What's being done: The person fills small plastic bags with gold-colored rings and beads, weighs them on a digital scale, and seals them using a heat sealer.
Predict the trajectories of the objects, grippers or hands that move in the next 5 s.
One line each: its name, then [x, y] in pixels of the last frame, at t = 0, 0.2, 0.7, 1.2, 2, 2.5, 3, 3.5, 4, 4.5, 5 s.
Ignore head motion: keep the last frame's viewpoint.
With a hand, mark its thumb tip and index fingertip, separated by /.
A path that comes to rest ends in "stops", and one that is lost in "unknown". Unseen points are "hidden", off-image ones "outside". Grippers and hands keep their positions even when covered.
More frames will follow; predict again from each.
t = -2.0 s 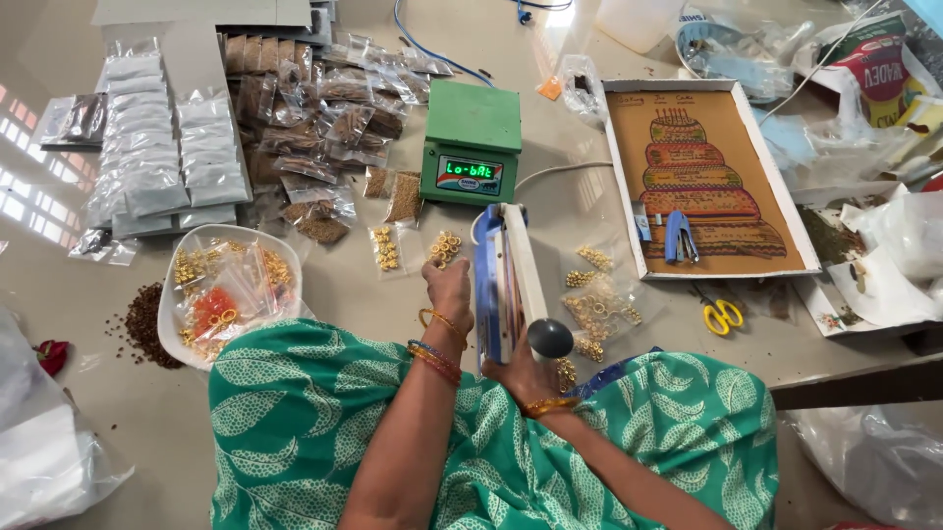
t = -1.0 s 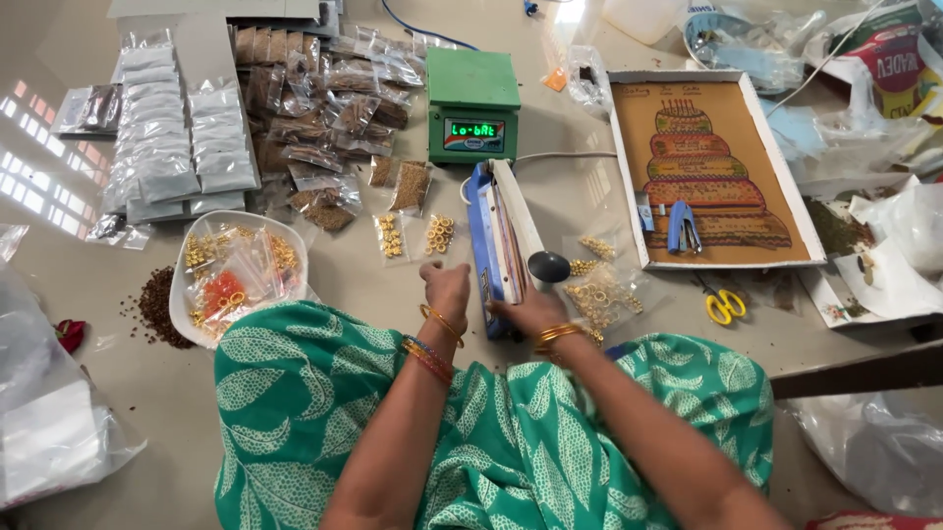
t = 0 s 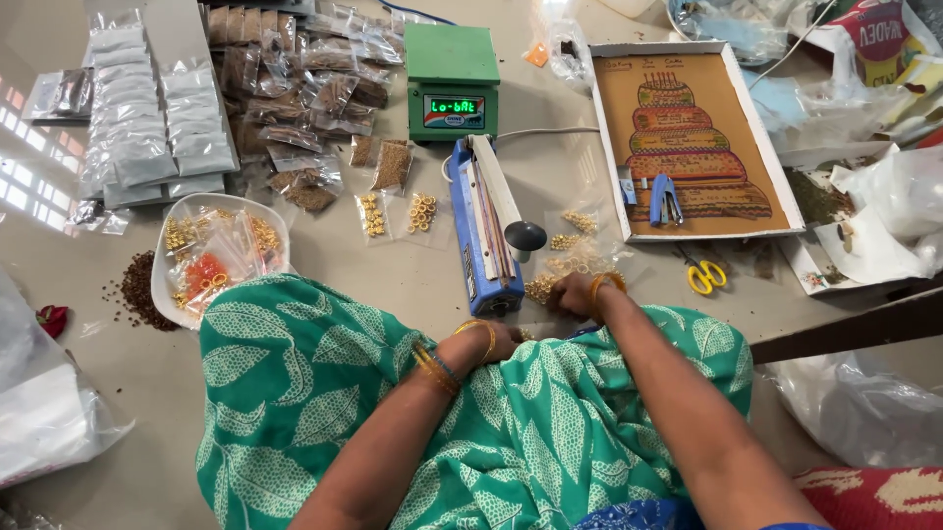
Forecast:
small bag of gold beads: [534, 335] [534, 335] [534, 335] [517, 327] [521, 314] [505, 322] [469, 235] [466, 227] [466, 231] [474, 231] [478, 223]
left hand: [528, 353]/[522, 343] [516, 387]/[530, 364] [510, 364]/[533, 351] [520, 328]/[497, 319] [511, 290]/[507, 289] [523, 300]/[521, 302] [479, 234]/[469, 242] [480, 233]/[473, 240] [477, 236]/[468, 241] [467, 231]/[469, 240] [473, 233]/[474, 246]
right hand: [568, 307]/[546, 308] [553, 321]/[546, 316] [557, 326]/[560, 307] [543, 312]/[543, 306] [545, 290]/[541, 289] [534, 288]/[537, 289] [520, 215]/[507, 225] [531, 211]/[513, 221] [487, 230]/[495, 188] [494, 221]/[508, 197] [523, 201]/[527, 195]

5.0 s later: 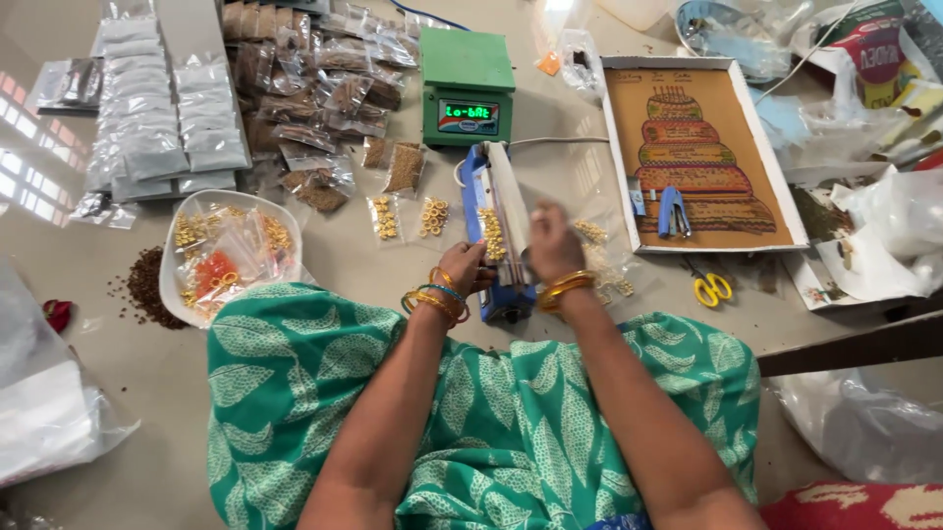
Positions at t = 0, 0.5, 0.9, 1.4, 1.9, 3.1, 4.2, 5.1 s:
small bag of gold beads: [492, 233] [489, 236] [487, 228] [484, 230] [490, 218] [391, 244] stops
small bag of gold beads: hidden hidden hidden hidden [556, 300] [571, 286] [493, 245] [491, 231]
left hand: [483, 241]/[484, 254] [484, 241]/[486, 253] [487, 237]/[490, 250] [492, 237]/[491, 253] [498, 237]/[494, 254] [476, 242]/[478, 245] [503, 242]/[482, 244] [503, 245]/[483, 242]
right hand: [538, 211]/[540, 204] [522, 246]/[530, 253] [507, 228]/[521, 234] [516, 258]/[529, 254] [508, 212]/[516, 213] [581, 251]/[575, 248] [551, 211]/[548, 218] [505, 239]/[524, 206]

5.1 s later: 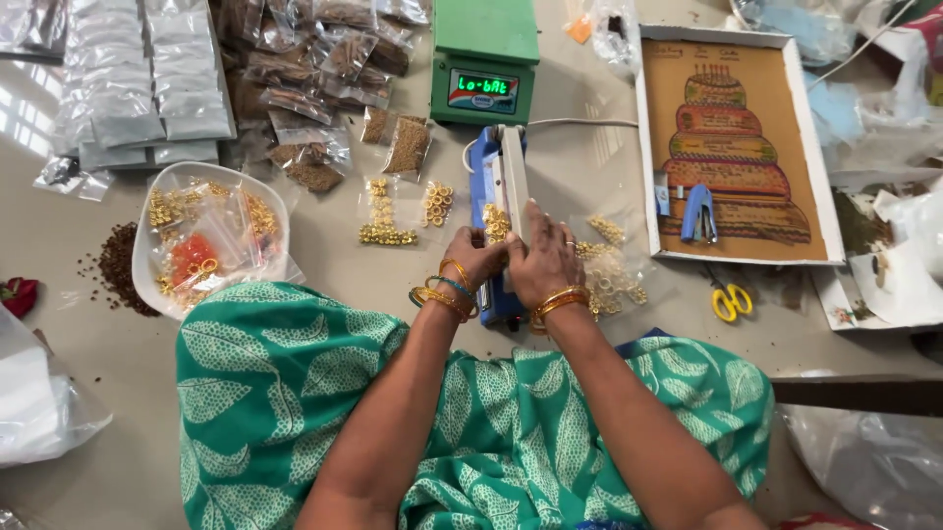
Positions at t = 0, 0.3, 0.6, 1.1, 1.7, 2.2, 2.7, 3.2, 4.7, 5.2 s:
small bag of gold beads: [497, 224] [498, 230] [499, 231] [498, 240] [497, 243] [496, 232] [500, 227] [386, 220] stops
small bag of gold beads: hidden hidden hidden hidden hidden hidden hidden [578, 280] [504, 237] [503, 237]
left hand: [509, 239]/[488, 234] [511, 247]/[494, 240] [510, 245]/[497, 242] [487, 223]/[489, 243] [492, 220]/[491, 243] [508, 233]/[499, 249] [516, 237]/[501, 251] [422, 193]/[429, 204] [509, 228]/[497, 241] [510, 232]/[494, 240]
right hand: [511, 237]/[534, 202] [518, 230]/[543, 200] [569, 211]/[566, 202] [522, 252]/[527, 252] [521, 225]/[529, 225] [519, 254]/[530, 253] [536, 243]/[533, 240] [593, 253]/[605, 242] [534, 216]/[537, 216] [570, 185]/[562, 193]

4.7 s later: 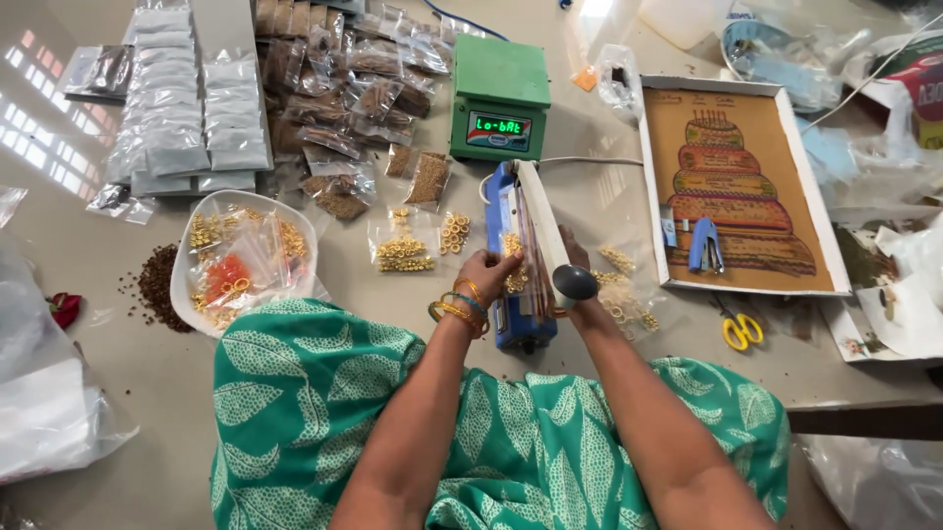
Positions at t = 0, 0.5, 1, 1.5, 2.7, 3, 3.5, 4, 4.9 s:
small bag of gold beads: [514, 262] [514, 261] [514, 256] [513, 251] [517, 256] [517, 256] [517, 251] [516, 244] [368, 237]
left hand: [520, 253]/[507, 265] [521, 257]/[505, 265] [524, 256]/[504, 260] [521, 261]/[503, 259] [522, 259]/[510, 262] [521, 258]/[509, 263] [521, 256]/[513, 264] [531, 261]/[517, 268] [484, 241]/[483, 246]
right hand: [544, 242]/[546, 242] [581, 213]/[572, 220] [534, 250]/[551, 216] [534, 250]/[551, 220] [535, 223]/[538, 228] [539, 273]/[546, 269] [533, 219]/[535, 225] [556, 273]/[556, 271] [606, 275]/[619, 273]

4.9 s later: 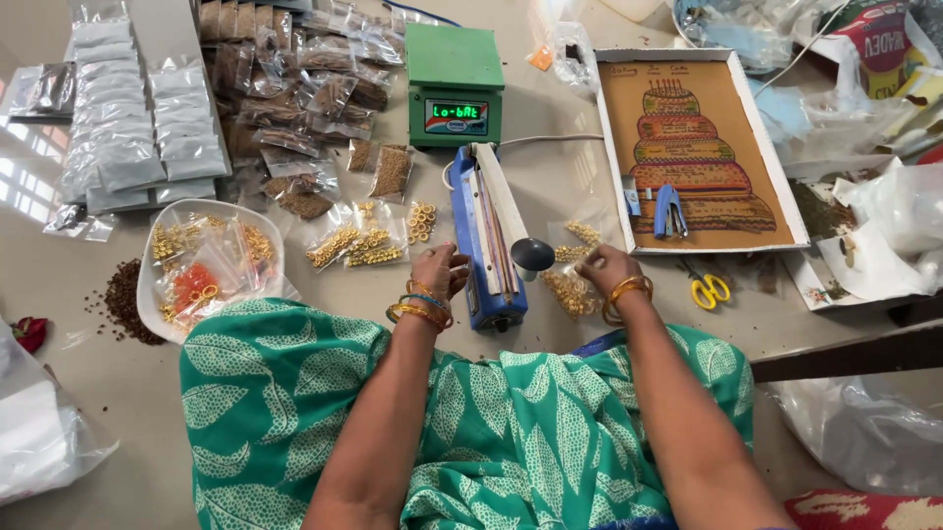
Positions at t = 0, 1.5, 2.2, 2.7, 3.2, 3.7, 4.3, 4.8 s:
small bag of gold pieces: [570, 290] [487, 256] [482, 251] [479, 244] [480, 234] [485, 241] [486, 245] [481, 237]
left hand: [452, 242]/[452, 247] [477, 239]/[472, 253] [490, 246]/[476, 254] [491, 246]/[474, 252] [490, 249]/[480, 256] [485, 241]/[483, 250] [484, 237]/[483, 251] [494, 247]/[483, 258]
right hand: [576, 267]/[590, 264] [503, 246]/[505, 232] [505, 234]/[521, 207] [493, 255]/[506, 215] [491, 239]/[518, 213] [519, 252]/[523, 255] [495, 217]/[499, 226] [580, 253]/[591, 246]

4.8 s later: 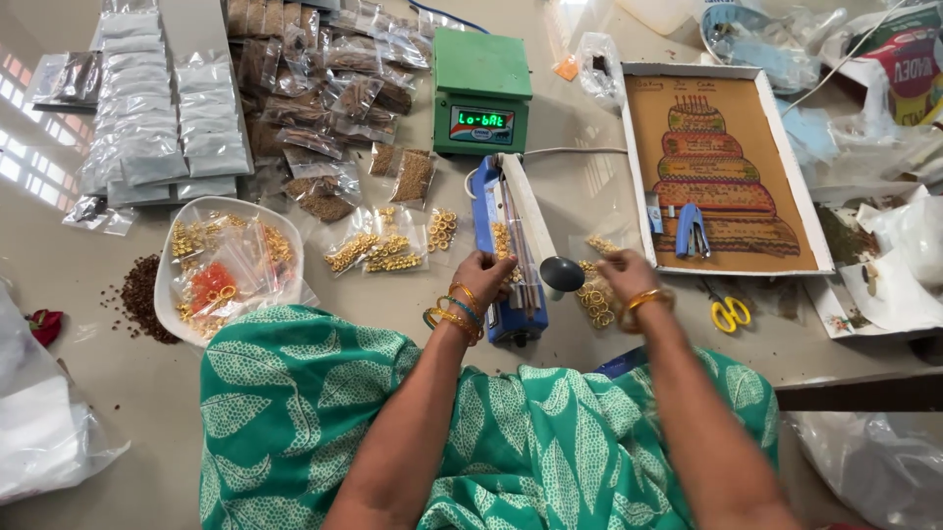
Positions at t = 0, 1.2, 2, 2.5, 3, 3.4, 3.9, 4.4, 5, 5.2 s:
small bag of gold pieces: [502, 246] [397, 238] stops
small bag of gold rings: [595, 300] [520, 259] [501, 263] [503, 259] [498, 255] [501, 248] [499, 247] [501, 253] [496, 244] [469, 223]
left hand: [513, 256]/[502, 267] [499, 244]/[494, 255] [510, 254]/[493, 255] [508, 253]/[489, 254] [503, 251]/[493, 256] [499, 252]/[498, 258] [497, 247]/[494, 253] [501, 246]/[490, 253] [509, 249]/[499, 259] [482, 231]/[477, 238]
right hand: [597, 264]/[608, 258] [548, 230]/[547, 233] [534, 244]/[542, 230] [519, 259]/[538, 222] [523, 252]/[553, 217] [532, 238]/[559, 212] [559, 250]/[546, 250] [512, 215]/[521, 220] [589, 272]/[592, 260] [625, 278]/[648, 269]

